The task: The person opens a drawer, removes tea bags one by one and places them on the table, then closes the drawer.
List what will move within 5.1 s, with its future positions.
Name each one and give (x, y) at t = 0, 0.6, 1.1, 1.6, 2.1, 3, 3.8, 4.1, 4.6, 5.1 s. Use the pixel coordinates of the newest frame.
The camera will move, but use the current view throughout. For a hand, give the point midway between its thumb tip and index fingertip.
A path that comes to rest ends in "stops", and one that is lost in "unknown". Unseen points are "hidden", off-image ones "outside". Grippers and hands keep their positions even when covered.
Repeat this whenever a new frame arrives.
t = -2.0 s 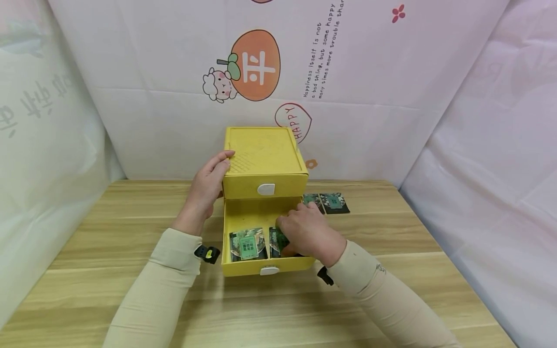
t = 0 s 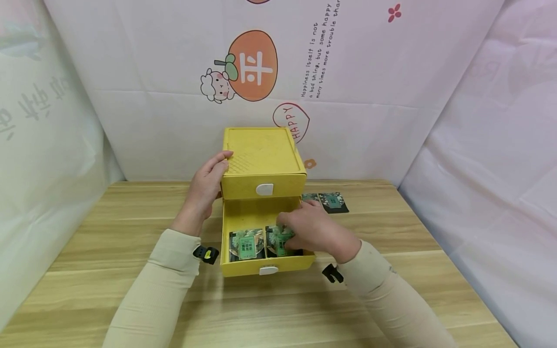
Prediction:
green and black tea bag: (282, 242) (283, 240) (285, 229) (286, 220) (292, 206) (327, 190) (338, 186) (335, 189) (328, 196) (320, 203)
right hand: (289, 242) (296, 240) (294, 232) (294, 222) (301, 212) (335, 186) (348, 181) (343, 184) (335, 191) (332, 201)

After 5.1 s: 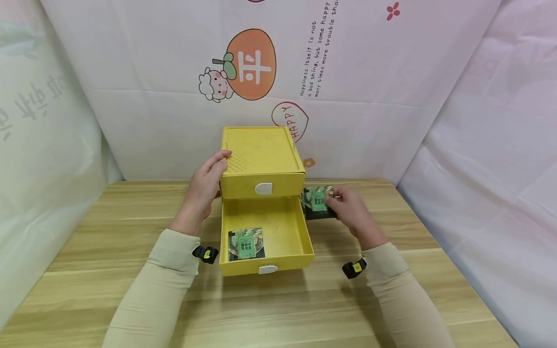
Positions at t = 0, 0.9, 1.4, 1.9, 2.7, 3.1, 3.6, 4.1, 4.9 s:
green and black tea bag: (319, 202) (315, 218) (315, 221) (315, 223) stops
right hand: (331, 200) (326, 217) (327, 220) (329, 223) (331, 227) stops

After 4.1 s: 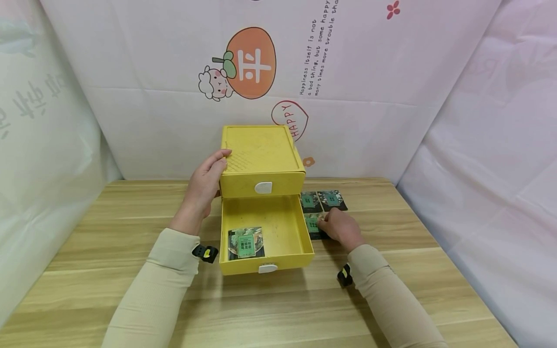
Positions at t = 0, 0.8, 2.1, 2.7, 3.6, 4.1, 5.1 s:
right hand: (330, 227) (331, 226) (331, 198) (326, 186) (302, 194) (282, 204) (259, 227)

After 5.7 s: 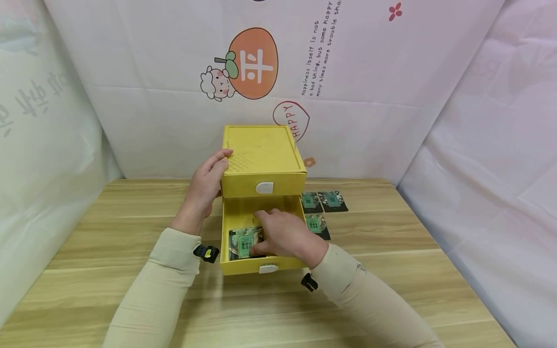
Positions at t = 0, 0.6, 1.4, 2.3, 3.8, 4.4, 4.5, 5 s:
green and black tea bag: (246, 244) (246, 244) (246, 245) (246, 245) (252, 228) (263, 212) (266, 211) (278, 203)
right hand: (258, 233) (261, 241) (261, 245) (260, 242) (265, 226) (279, 213) (281, 210) (292, 204)

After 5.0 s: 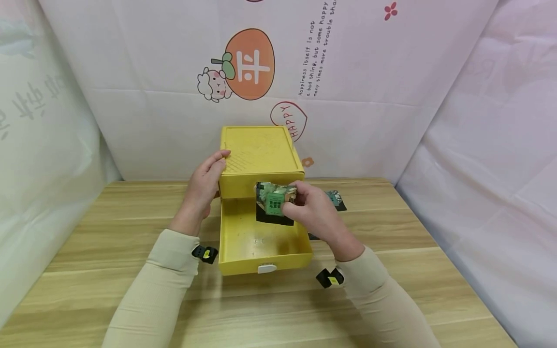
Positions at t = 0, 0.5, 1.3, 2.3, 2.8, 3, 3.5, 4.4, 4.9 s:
green and black tea bag: (276, 203) (289, 197) (317, 184) (336, 191) (338, 201) (338, 206) (339, 215) (339, 222) (340, 224)
right hand: (290, 203) (301, 196) (329, 186) (346, 190) (348, 201) (351, 207) (350, 214) (352, 223) (353, 227)

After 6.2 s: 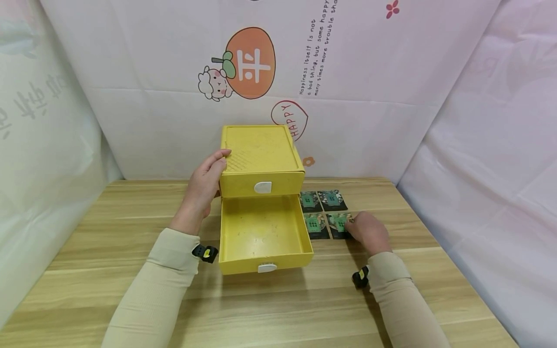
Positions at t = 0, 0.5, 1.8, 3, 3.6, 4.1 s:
right hand: (359, 230) (359, 230) (358, 230) (356, 229) (355, 212) (348, 226)

